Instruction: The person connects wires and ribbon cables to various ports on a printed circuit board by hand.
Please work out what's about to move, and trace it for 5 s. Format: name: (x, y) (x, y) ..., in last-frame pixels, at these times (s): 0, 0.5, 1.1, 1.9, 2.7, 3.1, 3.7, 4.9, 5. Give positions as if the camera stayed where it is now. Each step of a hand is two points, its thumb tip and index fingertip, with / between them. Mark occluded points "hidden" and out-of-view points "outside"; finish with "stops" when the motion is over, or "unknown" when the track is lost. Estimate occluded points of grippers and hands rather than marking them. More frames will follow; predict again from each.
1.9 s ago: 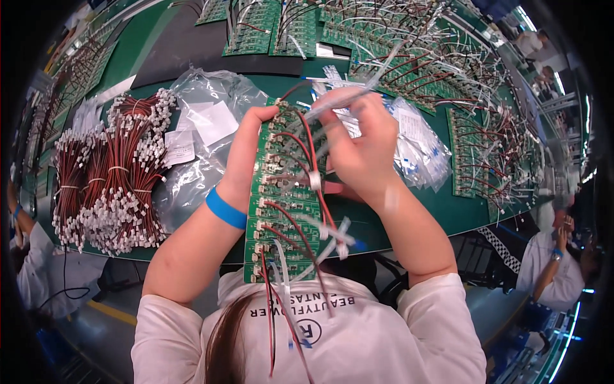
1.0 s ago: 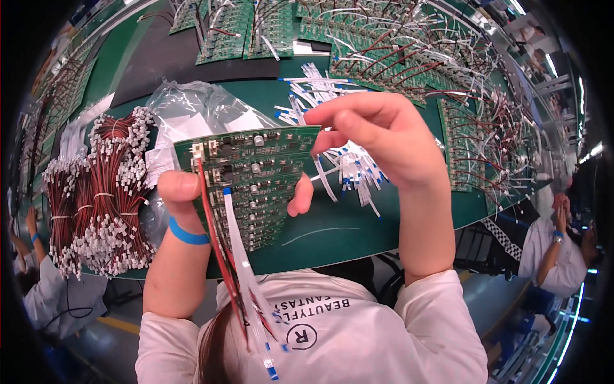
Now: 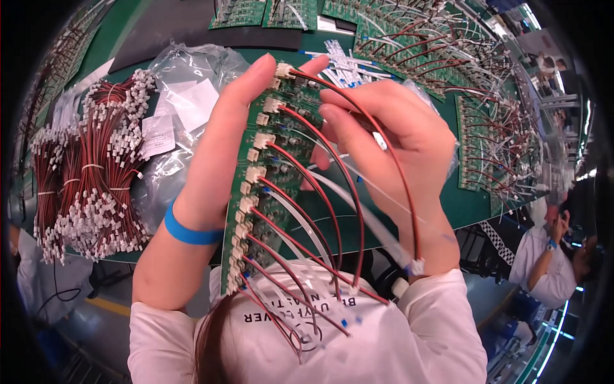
green circuit board with red wires and white ribbon cables: (272, 178) (278, 181) (278, 185) (282, 190) (280, 190) (284, 192) (276, 189) (291, 161) (282, 178)
white ribbon cable with blue tips: (376, 136) (357, 136) (355, 144) (348, 134) (361, 128) (353, 136) hidden hidden hidden
left hand: (259, 52)/(322, 65) (280, 68)/(339, 89) (289, 64)/(337, 92) (295, 72)/(336, 101) (277, 71)/(326, 99) (267, 83)/(333, 121) (272, 71)/(326, 98) (253, 76)/(327, 99) (245, 90)/(321, 114)
right hand: (332, 112)/(329, 95) (323, 118)/(323, 107) (323, 120)/(321, 106) (322, 127)/(321, 120) (317, 119)/(324, 109) (317, 120)/(315, 108) (309, 116)/(304, 104) unknown

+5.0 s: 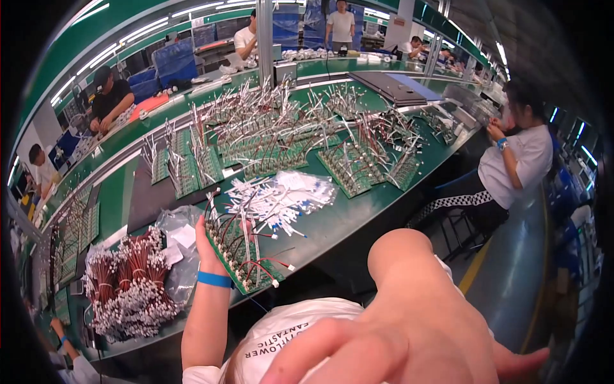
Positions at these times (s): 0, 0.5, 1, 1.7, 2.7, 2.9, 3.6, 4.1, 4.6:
green circuit board with red wires and white ribbon cables: (240, 252) (231, 266) (227, 225) (163, 178) (165, 171) stops
green circuit board with red wires: hidden hidden (83, 231) (83, 231) (83, 231) (83, 231) (83, 231) (81, 230) (80, 214)
green circuit board with red wires: hidden hidden (94, 221) (94, 221) (94, 221) (94, 221) (94, 221) (90, 214) (103, 186)
left hand: (204, 216)/(236, 213) (189, 219)/(221, 209) (162, 223)/(189, 210) (118, 302)/(128, 277) (36, 278)/(43, 271) (59, 241)/(64, 245) (105, 268)/(87, 256) (110, 268)/(89, 255) (66, 277)/(62, 264)
right hand: (512, 335)/outside (289, 271)/(251, 212) (243, 207)/(236, 216) (163, 192)/(161, 192) (164, 189)/(170, 175) (154, 192)/(152, 179) (98, 224)/(103, 224) (92, 214)/(91, 214) (128, 181)/(123, 184)

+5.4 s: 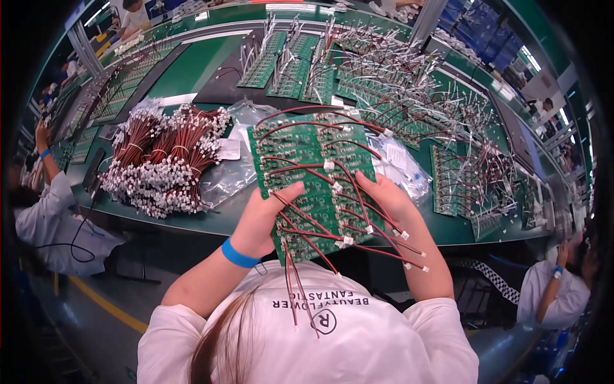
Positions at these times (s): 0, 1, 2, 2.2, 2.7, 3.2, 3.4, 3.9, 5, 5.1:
green circuit board with red wires: (293, 190) (299, 191) (237, 201) (222, 203) (226, 201) (250, 174) (267, 157) (282, 122) (287, 143) (286, 143)
green circuit board with red wires: (347, 178) (355, 182) (272, 132) (242, 113) (221, 103) (212, 107) stops
left hand: (300, 186)/(307, 169) (297, 202)/(306, 184) (238, 210)/(254, 181) (208, 208)/(238, 181) (203, 203)/(241, 181) (218, 148)/(267, 143) (242, 125)/(290, 128) (263, 92)/(301, 96) (269, 114)/(308, 119) (263, 111)/(307, 117)
right hand: (357, 172)/(342, 180) (358, 186)/(342, 184) (283, 119)/(277, 110) (241, 94)/(235, 104) (219, 91)/(227, 92) (343, 109)/(347, 110) (355, 150)/(362, 141) (362, 136)/(363, 136) (349, 144)/(356, 140) (345, 146)/(351, 143)

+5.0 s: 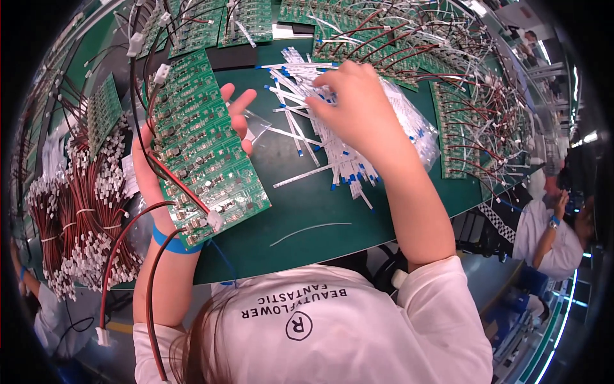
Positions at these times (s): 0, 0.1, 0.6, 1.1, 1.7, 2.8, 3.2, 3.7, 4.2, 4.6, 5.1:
green circuit board with red wires: (204, 149) (203, 148) (197, 147) (210, 161) (202, 165) (214, 178) (221, 178) (223, 178) (222, 180) (221, 178) (215, 183)
small bunch of white ribbon cables with blue tips: hidden (303, 91) (301, 82) (278, 121) (295, 139) (284, 224) (280, 228) (282, 229) (270, 235) stops
left hand: (151, 120)/(232, 84) (143, 116)/(229, 82) (134, 117)/(219, 77) (151, 124)/(244, 93) (144, 122)/(250, 86) (166, 115)/(249, 110) (162, 120)/(236, 110) (157, 123)/(236, 115) (164, 121)/(234, 116) (166, 118)/(230, 117) (165, 126)/(227, 123)
right hand: (314, 100)/(324, 90) (307, 103)/(316, 96) (305, 89)/(307, 92) (277, 122)/(283, 118) (293, 138)/(273, 127) (247, 226)/(249, 219) (244, 236)/(244, 220) (245, 236)/(252, 225) (250, 243)/(246, 229) (257, 239)/(245, 228) (256, 236)/(242, 229)

